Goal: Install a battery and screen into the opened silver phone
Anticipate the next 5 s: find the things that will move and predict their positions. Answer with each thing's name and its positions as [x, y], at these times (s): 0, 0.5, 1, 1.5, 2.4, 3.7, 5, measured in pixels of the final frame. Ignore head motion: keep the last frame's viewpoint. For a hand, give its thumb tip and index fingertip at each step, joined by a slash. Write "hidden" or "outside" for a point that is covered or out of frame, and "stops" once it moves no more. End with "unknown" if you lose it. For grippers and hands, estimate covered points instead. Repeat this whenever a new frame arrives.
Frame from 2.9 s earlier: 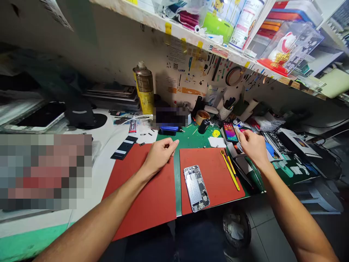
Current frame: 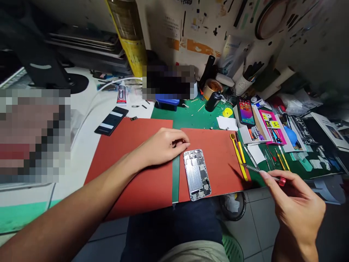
opened silver phone: [197, 175] [197, 175] [197, 175] [197, 175] [187, 174] [126, 162] [116, 159]
silver screwdriver with red cap: [266, 174] [278, 171] [250, 161] [251, 163] [251, 163] [213, 148] [220, 155]
small SIM card tray: [134, 118] [134, 118] [134, 118] [134, 118] [134, 118] hidden [132, 137]
left hand: [188, 143]/[187, 147] [188, 145]/[188, 147] [192, 159]/[193, 159] [180, 194]/[185, 177] [200, 180]/[192, 158] [117, 164]/[113, 155] [109, 160]/[103, 148]
right hand: [262, 172]/[267, 171] [271, 165]/[279, 166] [256, 169]/[250, 167] [234, 175]/[230, 170] [226, 167]/[219, 167] [207, 156]/[210, 157] [127, 132]/[138, 134]

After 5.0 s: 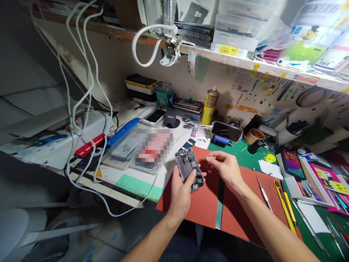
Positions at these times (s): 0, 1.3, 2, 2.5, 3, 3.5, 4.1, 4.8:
opened silver phone: [189, 170] [197, 177] [201, 179] [200, 178] stops
small SIM card tray: [207, 159] [214, 172] [211, 173] [206, 178] [206, 179] [207, 178] [206, 178] [213, 171]
left hand: [197, 168]/[189, 161] [205, 173]/[189, 159] [204, 174]/[207, 178] [201, 174]/[206, 181] [202, 176]/[206, 183] [202, 176]/[205, 184] [202, 175]/[205, 181] [198, 175]/[199, 170]
right hand: [205, 155]/[206, 158] [220, 169]/[217, 169] [217, 177]/[214, 169] [216, 184]/[209, 177] [208, 179]/[209, 175] [210, 177]/[211, 174] [214, 182]/[210, 179] [215, 170]/[215, 169]

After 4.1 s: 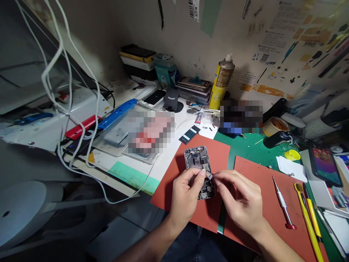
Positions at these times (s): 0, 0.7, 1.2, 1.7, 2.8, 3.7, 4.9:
opened silver phone: [199, 172] [200, 174] [201, 176] [203, 177] [205, 178] [202, 178] [202, 176]
small SIM card tray: [209, 175] [219, 167] [217, 170] [217, 172] [217, 175] [216, 174] hidden
left hand: [204, 171]/[207, 178] [199, 171]/[201, 164] [204, 172]/[180, 148] [204, 172]/[184, 149] [208, 174]/[195, 154] [205, 173]/[195, 152] [204, 173]/[192, 154]
right hand: [219, 182]/[214, 178] [222, 167]/[221, 165] [221, 171]/[221, 171] [219, 172]/[219, 171] [218, 175]/[218, 175] [216, 173]/[212, 174] [214, 169]/[209, 171]

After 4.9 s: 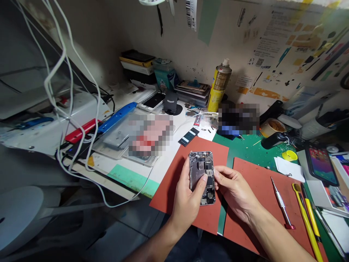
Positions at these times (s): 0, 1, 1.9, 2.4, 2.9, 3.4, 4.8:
opened silver phone: [202, 178] [202, 178] [202, 178] [202, 178] [200, 178] [215, 177] [215, 175]
black phone battery: [189, 137] [189, 137] [189, 137] [189, 137] [189, 137] [191, 135] [171, 162]
left hand: [203, 174]/[191, 156] [203, 174]/[191, 156] [204, 174]/[191, 155] [204, 175]/[191, 156] [204, 173]/[191, 154] [191, 145]/[189, 136] [177, 162]/[174, 163]
right hand: [213, 171]/[208, 172] [213, 171]/[209, 172] [213, 171]/[208, 172] [214, 171]/[208, 171] [213, 170]/[205, 172] [221, 165]/[220, 174] [219, 192]/[217, 167]

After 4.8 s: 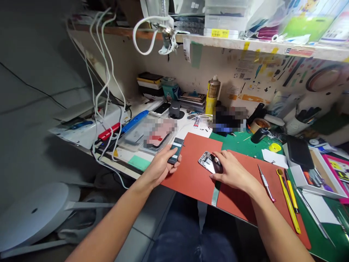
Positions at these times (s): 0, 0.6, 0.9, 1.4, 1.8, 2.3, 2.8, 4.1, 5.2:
black phone battery: [175, 151] [188, 154] [207, 164] [210, 169] [212, 168] [212, 167] stops
left hand: [179, 147]/[177, 150] [182, 157]/[187, 158] [203, 168]/[207, 163] [206, 173]/[210, 169] [205, 173]/[211, 169] [207, 171]/[211, 167] [209, 169]/[213, 166] [206, 171]/[210, 168] [210, 169]/[215, 167]
right hand: [214, 175]/[212, 156] [223, 177]/[212, 157] [229, 152]/[228, 160] [222, 161]/[222, 169] [225, 162]/[225, 169] [225, 165]/[223, 169] [225, 165]/[223, 168] [224, 165]/[223, 168] [222, 160]/[221, 165]

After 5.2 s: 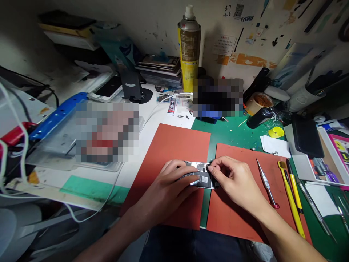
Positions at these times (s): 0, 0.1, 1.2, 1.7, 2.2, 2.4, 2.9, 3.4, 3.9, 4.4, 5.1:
opened silver phone: [196, 175] [196, 175] [196, 175] [196, 175] [196, 175] [196, 175] [195, 174] [194, 174] [187, 168] [186, 163] [190, 166]
black phone battery: [195, 179] [195, 179] [194, 178] [195, 177] [195, 177] [195, 178] [195, 178] [194, 179] [183, 171] [181, 165] [185, 168]
left hand: [195, 183]/[202, 181] [196, 184]/[202, 182] [176, 184]/[181, 176] [177, 183]/[183, 175] [177, 184]/[184, 177] [176, 184]/[185, 175] [168, 186]/[177, 182] [162, 196]/[170, 201] [193, 171]/[194, 160] [198, 175]/[191, 159] [200, 178]/[194, 165]
right hand: [212, 166]/[210, 173] [211, 166]/[211, 173] [216, 183]/[221, 184] [217, 182]/[221, 182] [212, 178]/[222, 181] [212, 178]/[221, 180] [206, 192]/[208, 165] [210, 186]/[205, 161] [197, 186]/[204, 162] [206, 178]/[204, 166] [205, 176]/[203, 170]

